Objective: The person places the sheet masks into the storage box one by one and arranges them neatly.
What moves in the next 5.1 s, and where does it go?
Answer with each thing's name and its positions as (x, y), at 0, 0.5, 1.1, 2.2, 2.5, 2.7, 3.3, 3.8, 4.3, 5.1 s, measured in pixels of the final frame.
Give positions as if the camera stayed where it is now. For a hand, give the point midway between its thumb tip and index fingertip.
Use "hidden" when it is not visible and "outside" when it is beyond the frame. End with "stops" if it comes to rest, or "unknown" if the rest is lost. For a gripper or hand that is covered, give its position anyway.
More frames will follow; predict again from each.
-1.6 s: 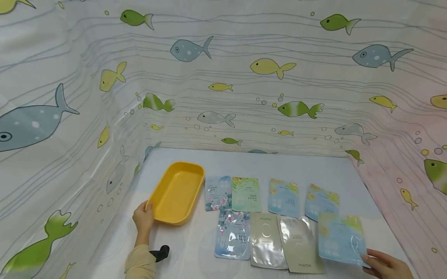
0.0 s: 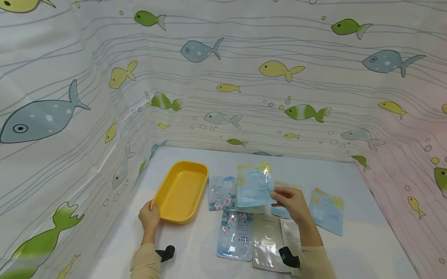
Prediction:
blue and yellow sheet mask packet: (254, 185) (230, 182) (200, 188) (184, 194) (182, 197) (181, 198) (181, 201) stops
right hand: (269, 194) (241, 189) (209, 193) (188, 200) (186, 204) (186, 205) (187, 204) (215, 202) (246, 208) (285, 219)

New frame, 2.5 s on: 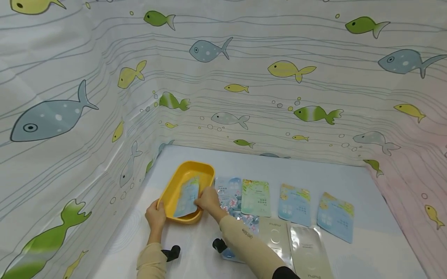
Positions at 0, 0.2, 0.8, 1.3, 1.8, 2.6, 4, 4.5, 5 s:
right hand: (192, 205) (191, 206) (193, 204) (221, 204) (253, 211) (292, 224) (334, 262) (320, 258) (320, 261)

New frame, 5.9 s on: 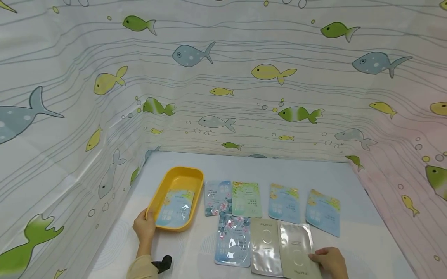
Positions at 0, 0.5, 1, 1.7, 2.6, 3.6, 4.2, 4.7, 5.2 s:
silver-beige sheet mask packet: (298, 251) (300, 252) (302, 247) (287, 226) (264, 207) (230, 203) (212, 201) (194, 197) (189, 197)
right hand: (311, 259) (313, 261) (315, 255) (302, 233) (278, 210) (242, 203) (222, 201) (202, 200) (195, 201)

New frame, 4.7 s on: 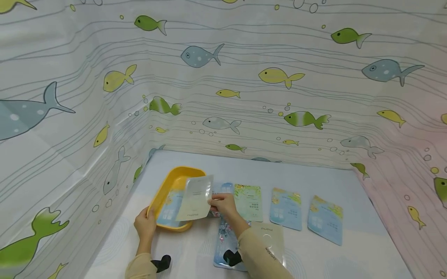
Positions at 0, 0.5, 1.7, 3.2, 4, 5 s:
silver-beige sheet mask packet: (196, 198) (191, 197) (184, 205) (179, 204) stops
right hand: (205, 200) (198, 202) (190, 208) (218, 207) (246, 219) (278, 239)

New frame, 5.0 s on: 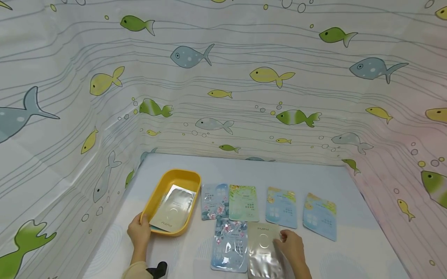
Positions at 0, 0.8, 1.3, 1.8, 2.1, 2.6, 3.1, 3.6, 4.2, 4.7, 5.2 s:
silver-beige sheet mask packet: (265, 250) (265, 251) (265, 250) (266, 246) (265, 236) (257, 221) (242, 211) (232, 206) (216, 205) (203, 205) (193, 206)
right hand: (274, 239) (274, 248) (276, 248) (278, 240) (278, 231) (271, 216) (256, 207) (244, 201) (227, 198) (215, 198) (206, 200)

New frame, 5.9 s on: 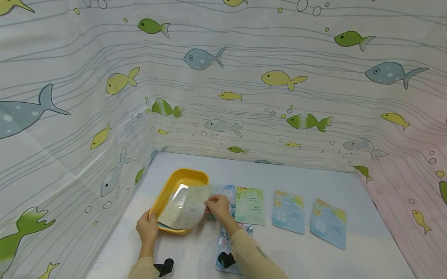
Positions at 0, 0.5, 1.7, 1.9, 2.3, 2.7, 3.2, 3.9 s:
right hand: (201, 203) (198, 205) (206, 210) (214, 214) (236, 220) (242, 222) (238, 221) (250, 233)

